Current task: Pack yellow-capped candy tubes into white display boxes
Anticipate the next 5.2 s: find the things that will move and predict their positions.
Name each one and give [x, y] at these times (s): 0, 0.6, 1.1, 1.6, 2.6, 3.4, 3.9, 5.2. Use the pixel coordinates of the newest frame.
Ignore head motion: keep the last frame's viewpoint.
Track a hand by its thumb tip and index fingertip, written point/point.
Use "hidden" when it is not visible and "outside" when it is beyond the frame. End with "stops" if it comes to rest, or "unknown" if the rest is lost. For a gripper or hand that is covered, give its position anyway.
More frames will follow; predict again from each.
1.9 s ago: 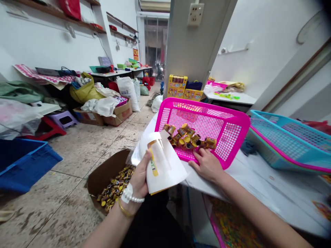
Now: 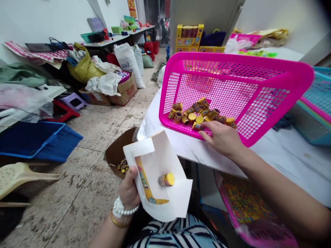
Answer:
white display box with window: [158, 177] [158, 175] [166, 178] [161, 178] [164, 182] [170, 190] [164, 182] [161, 180]
pink plastic basket: [230, 98] [223, 94] [227, 98] stops
yellow-capped candy tube: [166, 180] [166, 178] [167, 179] [168, 181] [171, 185] [175, 190] [175, 186] [170, 185]
yellow-capped candy tube: [198, 127] [200, 128] [170, 167] [165, 171] [168, 174] [173, 179] [171, 174] [166, 174]
yellow-capped candy tube: hidden hidden [227, 132] [222, 132] [163, 165] [166, 164] [168, 163] [163, 165]
yellow-capped candy tube: hidden hidden hidden hidden [220, 122] [187, 141] [164, 154] [159, 155]
yellow-capped candy tube: hidden hidden hidden hidden hidden hidden [217, 122] [157, 146]
left hand: [135, 165]/[146, 150] [139, 166]/[147, 152] [147, 171]/[153, 152] [138, 169]/[151, 158] [139, 170]/[156, 161] [147, 175]/[157, 166] [138, 166]/[149, 158] [135, 168]/[150, 159]
right hand: [200, 130]/[201, 125] [197, 137]/[197, 129] [175, 172]/[173, 163] [222, 136]/[222, 130] [212, 123]/[211, 116] [172, 162]/[167, 158] [208, 122]/[214, 118] [223, 128]/[225, 120]

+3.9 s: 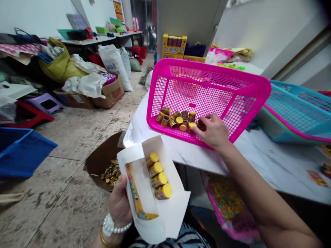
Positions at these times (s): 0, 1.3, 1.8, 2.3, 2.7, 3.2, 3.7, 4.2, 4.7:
white display box with window: [153, 189] [149, 188] [150, 185] [146, 188] [143, 190] [146, 173] [150, 141] [148, 138] [151, 137]
yellow-capped candy tube: [163, 192] [159, 192] [159, 191] [158, 190] [157, 190] [157, 180] [157, 154] stops
yellow-capped candy tube: [159, 180] [155, 181] [156, 180] [153, 180] [152, 180] [152, 169] [156, 144] stops
yellow-capped candy tube: [155, 169] [151, 171] [151, 170] [150, 172] [146, 172] [147, 160] [154, 135] stops
yellow-capped candy tube: [152, 159] [147, 161] [149, 159] [149, 161] [142, 161] [145, 150] [154, 126] stops
yellow-capped candy tube: [202, 125] [144, 151] [146, 150] [146, 152] [139, 152] [141, 140] [153, 117] stops
yellow-capped candy tube: hidden [209, 128] [214, 128] [161, 184] [149, 195] [148, 183] [149, 152] stops
yellow-capped candy tube: hidden hidden hidden [200, 136] [200, 136] [201, 134] [183, 135] [157, 136] [151, 144]
left hand: [123, 175]/[136, 165] [120, 177]/[137, 166] [122, 175]/[140, 161] [121, 180]/[138, 165] [112, 186]/[131, 165] [112, 163]/[135, 147] [127, 126]/[148, 123] [131, 124]/[148, 123] [131, 124]/[150, 123]
right hand: [194, 126]/[199, 122] [207, 131]/[208, 123] [206, 132]/[215, 120] [161, 187]/[153, 180] [176, 163]/[176, 156] [198, 136]/[200, 132] [175, 144]/[164, 136] [156, 144]/[151, 132] [196, 127]/[197, 126]

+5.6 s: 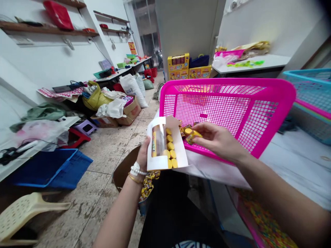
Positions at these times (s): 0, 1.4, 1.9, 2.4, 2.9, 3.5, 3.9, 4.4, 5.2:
white display box with window: [166, 145] [163, 147] [166, 147] [163, 150] [162, 155] [161, 144] [162, 145] [159, 146] [162, 145]
yellow-capped candy tube: [169, 164] [166, 164] [166, 165] [165, 165] [163, 169] [161, 163] stops
yellow-capped candy tube: [192, 135] [165, 145] [165, 145] [163, 146] [162, 148] [159, 144] [162, 145] stops
yellow-capped candy tube: hidden [211, 135] [190, 125] [166, 128] [162, 128] [158, 128] [160, 129] stops
yellow-capped candy tube: hidden hidden hidden hidden [196, 126] [195, 130] [194, 132] [163, 154] [154, 158]
yellow-capped candy tube: hidden hidden hidden hidden hidden hidden hidden [199, 134] [187, 133]
left hand: [150, 136]/[163, 136] [149, 137]/[162, 138] [147, 138]/[162, 137] [147, 139]/[160, 138] [145, 139]/[160, 136] [144, 138]/[157, 138] [146, 139]/[162, 136] [144, 137]/[155, 136] [145, 138]/[159, 134]
right hand: [188, 140]/[186, 132] [166, 135]/[170, 137] [191, 130]/[189, 126] [167, 133]/[165, 129] [166, 134]/[162, 136] [185, 121]/[184, 124] [190, 138]/[196, 131] [161, 155]/[159, 149] [192, 138]/[191, 135]

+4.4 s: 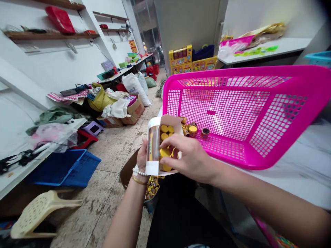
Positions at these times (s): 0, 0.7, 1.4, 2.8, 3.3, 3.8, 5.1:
yellow-capped candy tube: [165, 158] [157, 160] [157, 161] hidden hidden [157, 166] [160, 166]
yellow-capped candy tube: [205, 133] [192, 132] [155, 143] hidden hidden hidden [155, 156]
right hand: [164, 157]/[162, 151] [197, 137]/[197, 133] [163, 145]/[159, 140] [153, 146]/[153, 150] [156, 157]/[157, 156] [154, 148]/[159, 146] [158, 143]/[158, 139]

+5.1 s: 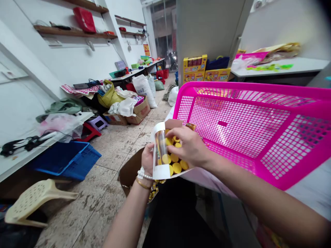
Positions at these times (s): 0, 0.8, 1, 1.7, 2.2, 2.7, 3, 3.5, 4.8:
yellow-capped candy tube: [168, 143] [164, 150] stops
yellow-capped candy tube: hidden [194, 122] [180, 132] [165, 142] stops
yellow-capped candy tube: hidden hidden hidden hidden [192, 141] [170, 128] [161, 133] stops
yellow-capped candy tube: hidden hidden hidden hidden hidden hidden hidden [189, 125] [190, 164]
left hand: [157, 143]/[166, 140] [155, 138]/[171, 136] [157, 138]/[172, 136] [157, 139]/[173, 137] [156, 138]/[171, 135] [157, 139]/[174, 136] [156, 138]/[172, 135] stops
right hand: [168, 147]/[168, 143] [192, 130]/[190, 119] [176, 138]/[179, 128] [190, 130]/[189, 135] [192, 146]/[186, 142] [169, 132]/[170, 127] [181, 124]/[178, 125] [190, 130]/[187, 126] [186, 138]/[187, 131]

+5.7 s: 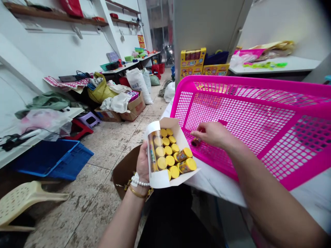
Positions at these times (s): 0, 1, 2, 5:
yellow-capped candy tube: [195, 143] hidden [178, 136] hidden
right hand: [190, 133]/[196, 137] [181, 134]/[178, 132] [182, 131]/[180, 123] unknown

